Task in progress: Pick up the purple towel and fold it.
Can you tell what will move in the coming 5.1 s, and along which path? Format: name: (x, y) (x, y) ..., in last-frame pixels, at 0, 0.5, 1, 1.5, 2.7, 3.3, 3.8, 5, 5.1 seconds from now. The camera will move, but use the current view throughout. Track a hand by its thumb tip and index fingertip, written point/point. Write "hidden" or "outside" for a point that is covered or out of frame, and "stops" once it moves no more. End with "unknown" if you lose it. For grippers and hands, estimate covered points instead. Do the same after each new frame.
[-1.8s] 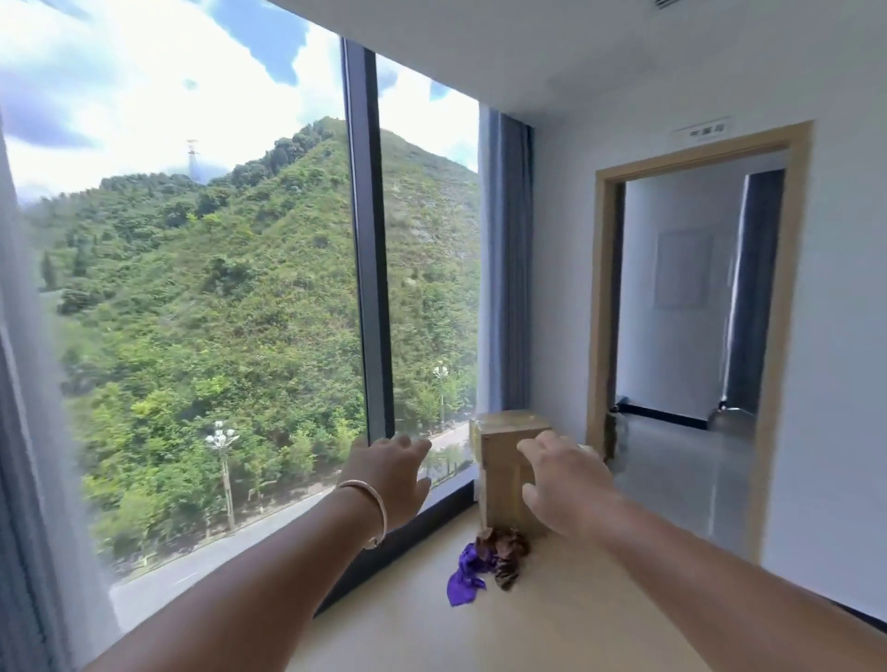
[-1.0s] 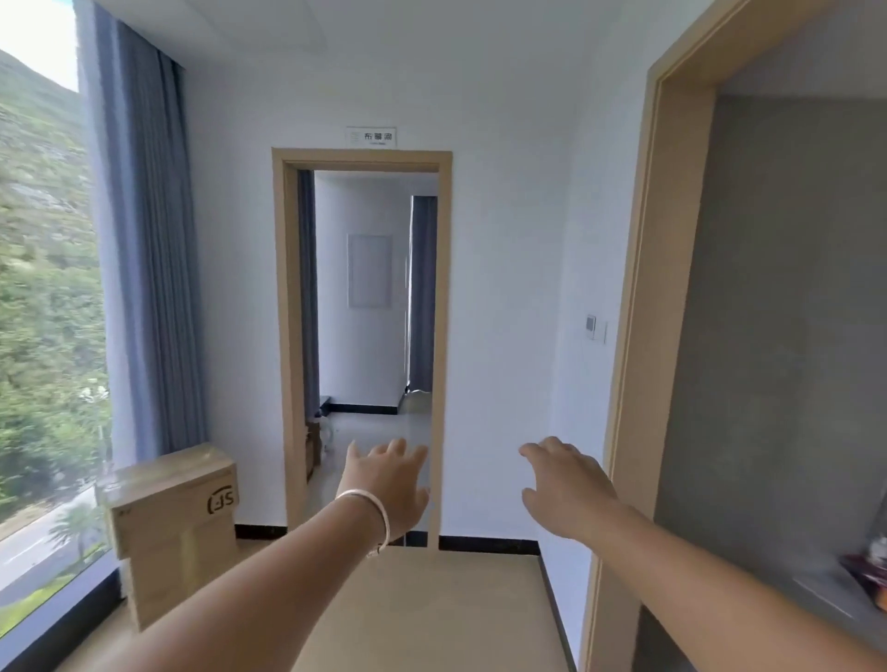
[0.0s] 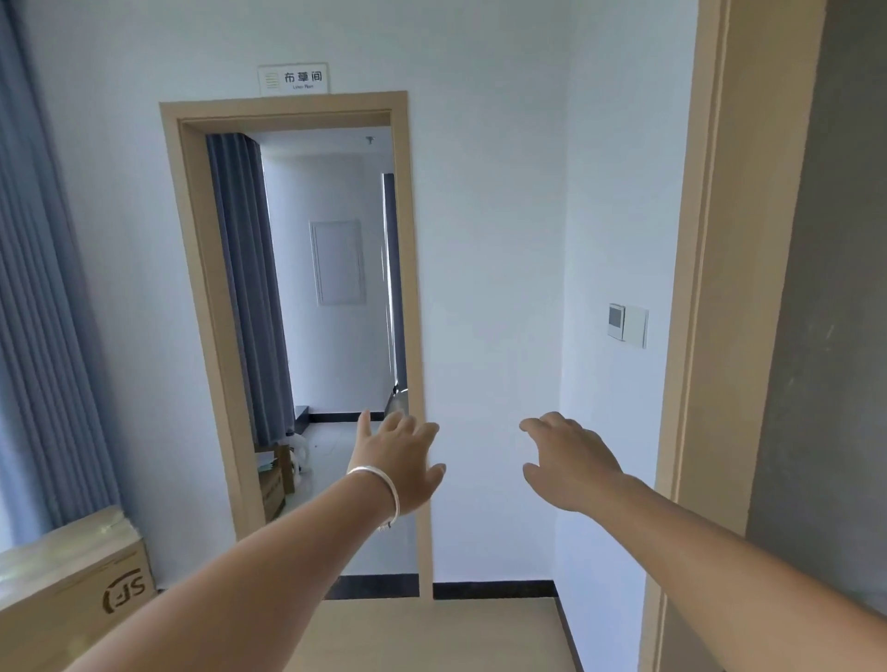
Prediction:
left hand: (441, 458)/(434, 422) (490, 397)/(481, 374) (461, 350)/(457, 336) (369, 363)/(362, 355) (37, 556)/outside outside outside outside outside
right hand: (528, 458)/(522, 418) (548, 402)/(542, 378) (507, 352)/(504, 336) (407, 358)/(400, 349) (104, 510)/(80, 511) outside outside outside outside

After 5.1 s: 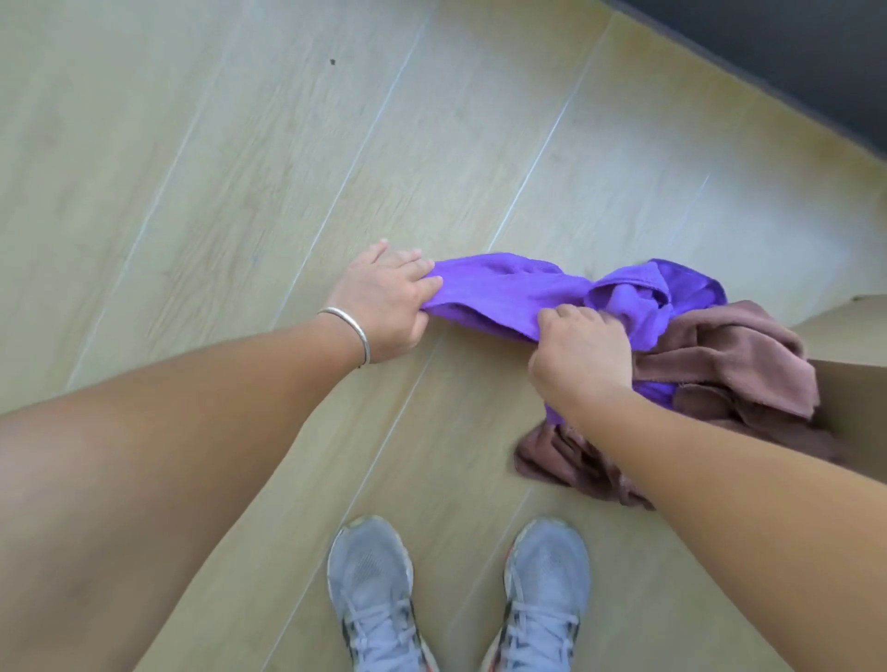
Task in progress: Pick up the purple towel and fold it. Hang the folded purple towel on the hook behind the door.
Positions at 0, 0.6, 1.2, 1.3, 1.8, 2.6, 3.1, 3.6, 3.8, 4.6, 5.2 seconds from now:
purple towel: (557, 296) outside hidden hidden outside (132, 555) (232, 485) (162, 448) (171, 443) (12, 580) hidden

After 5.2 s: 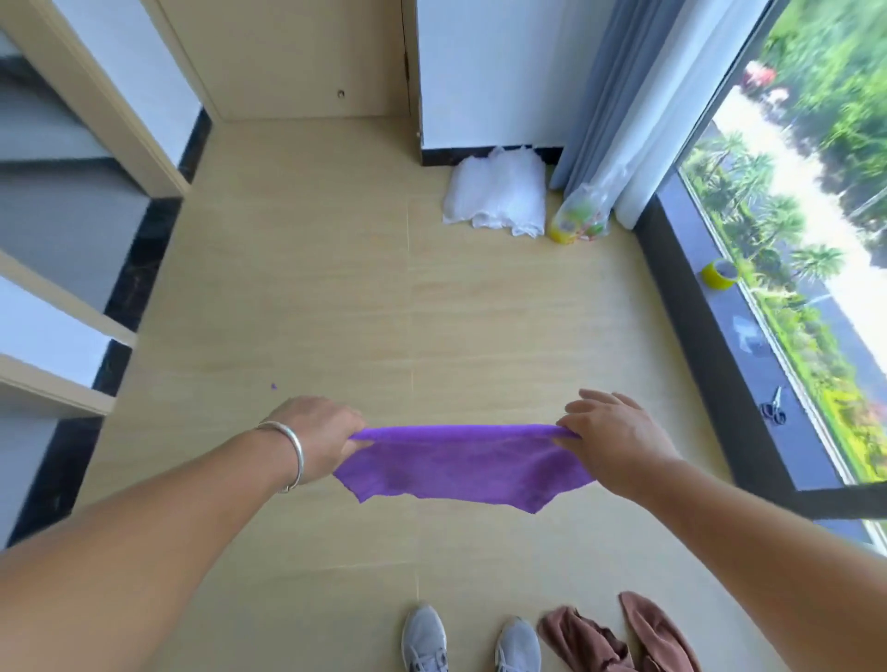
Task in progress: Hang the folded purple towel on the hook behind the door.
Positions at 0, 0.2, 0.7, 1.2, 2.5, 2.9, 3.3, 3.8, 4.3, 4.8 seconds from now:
purple towel: (466, 464) (446, 389) hidden hidden hidden outside outside outside outside outside
left hand: (368, 434)/(354, 440) (323, 327)/(269, 345) unknown
right hand: (551, 428)/(557, 437) (583, 308)/(595, 312) unknown

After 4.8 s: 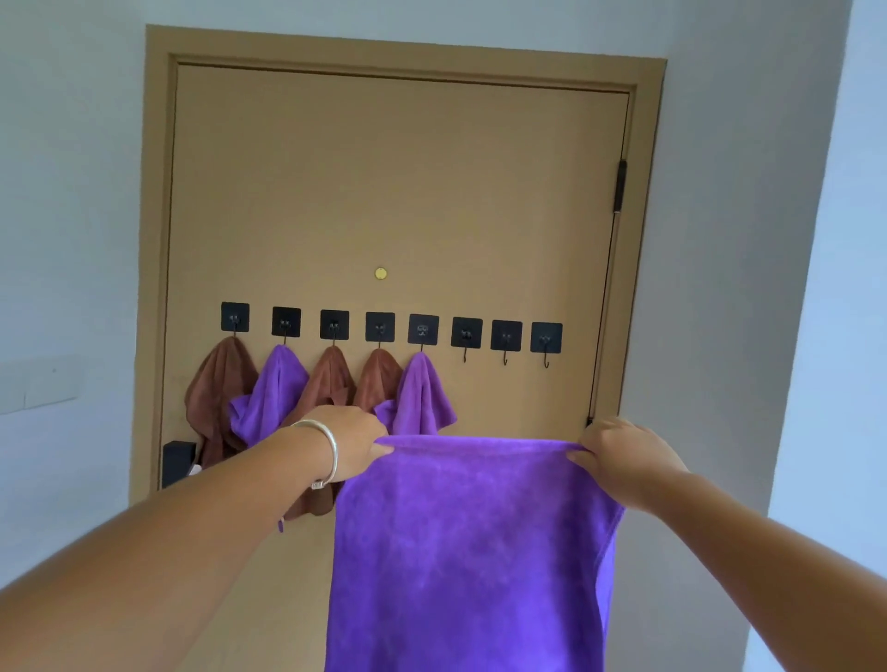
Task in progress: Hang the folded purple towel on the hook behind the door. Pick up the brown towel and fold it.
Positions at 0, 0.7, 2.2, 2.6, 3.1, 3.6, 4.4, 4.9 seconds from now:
purple towel: (474, 557) (462, 429) (475, 408) (475, 416) (432, 404) (432, 404) hidden hidden
left hand: (392, 439)/(365, 456) (402, 382)/(395, 397) (451, 423)/(444, 412) (443, 380)/(436, 381) (474, 371)/(482, 356) (548, 424)/(569, 390) unknown
right hand: (567, 443)/(584, 457) (525, 383)/(526, 398) (478, 394)/(471, 388) (482, 395)/(478, 393) (513, 397)/(520, 386) (581, 452)/(598, 423) unknown

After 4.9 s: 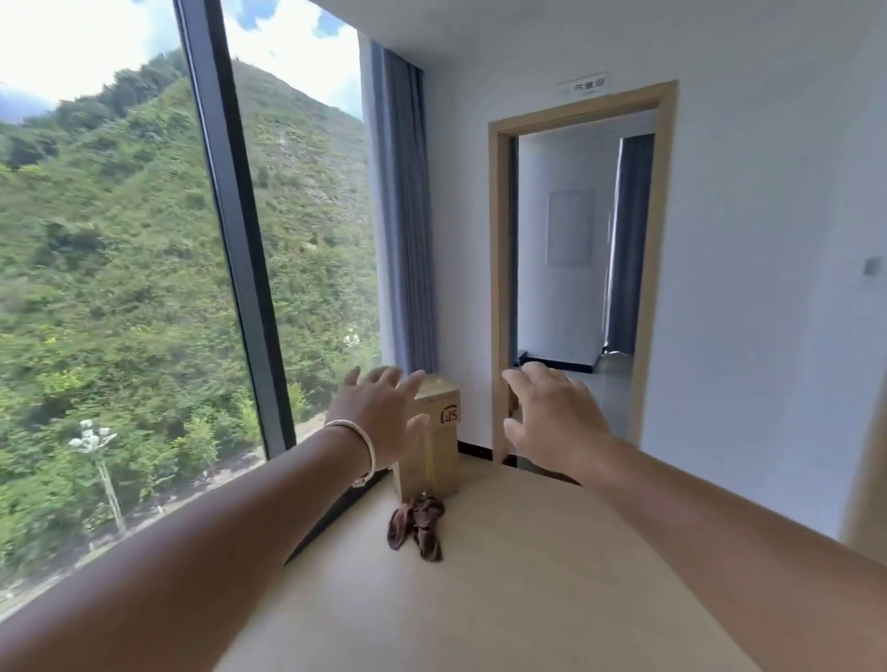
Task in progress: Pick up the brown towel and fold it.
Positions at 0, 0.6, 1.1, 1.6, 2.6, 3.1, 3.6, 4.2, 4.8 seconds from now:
left hand: (430, 411)/(423, 364) (629, 387)/(627, 357) (643, 340)/(640, 318) (693, 319)/(690, 300) (715, 293)/(711, 280) (654, 298)/(648, 289) (574, 299)/(564, 291) (497, 324)/(484, 318) (437, 387)/(424, 388)
right hand: (504, 414)/(504, 366) (696, 405)/(703, 371) (688, 353)/(693, 327) (741, 323)/(744, 300) (753, 297)/(755, 281) (688, 300)/(685, 289) (600, 293)/(592, 283) (516, 316)/(506, 307) (455, 373)/(443, 371)

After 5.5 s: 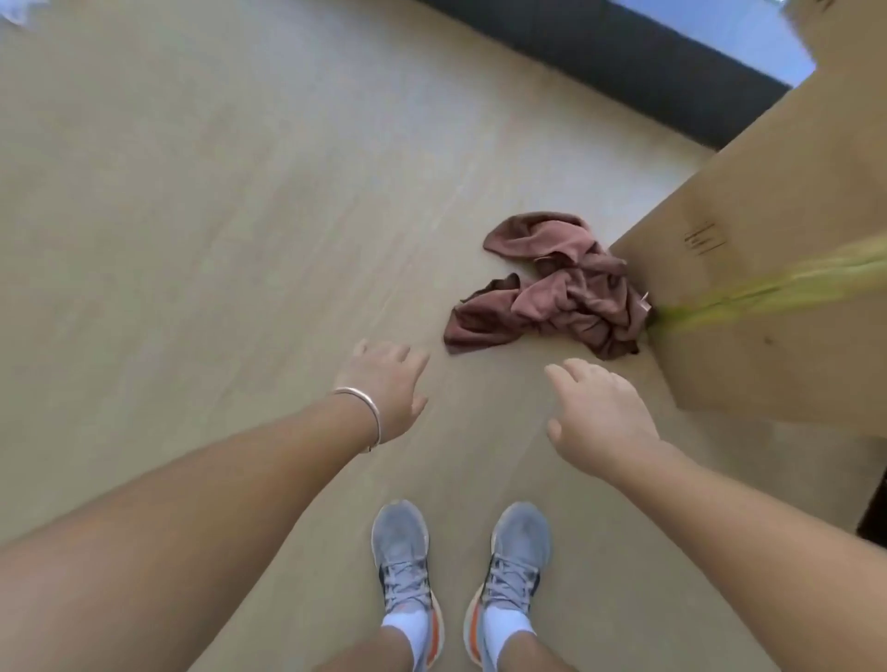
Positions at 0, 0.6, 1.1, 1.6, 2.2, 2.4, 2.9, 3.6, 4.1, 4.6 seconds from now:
brown towel: (541, 310) (513, 313) (518, 307) (409, 268) (187, 347) (212, 373) (212, 373) (233, 398) (223, 404) (106, 614)
left hand: (427, 387)/(424, 345) (470, 301)/(467, 275) (452, 319)/(435, 304) (179, 243)/(119, 229) outside (103, 661)/(88, 625) (271, 624)/(254, 601) (333, 482)/(283, 448) (291, 488)/(282, 473) outside
right hand: (548, 415)/(548, 369) (510, 277)/(521, 269) (552, 273)/(544, 273) outside/(439, 5) (76, 213)/(66, 189) (216, 375)/(201, 360) (343, 494)/(332, 467) (329, 454)/(302, 437) (329, 422)/(323, 426) (347, 524)/(319, 535)

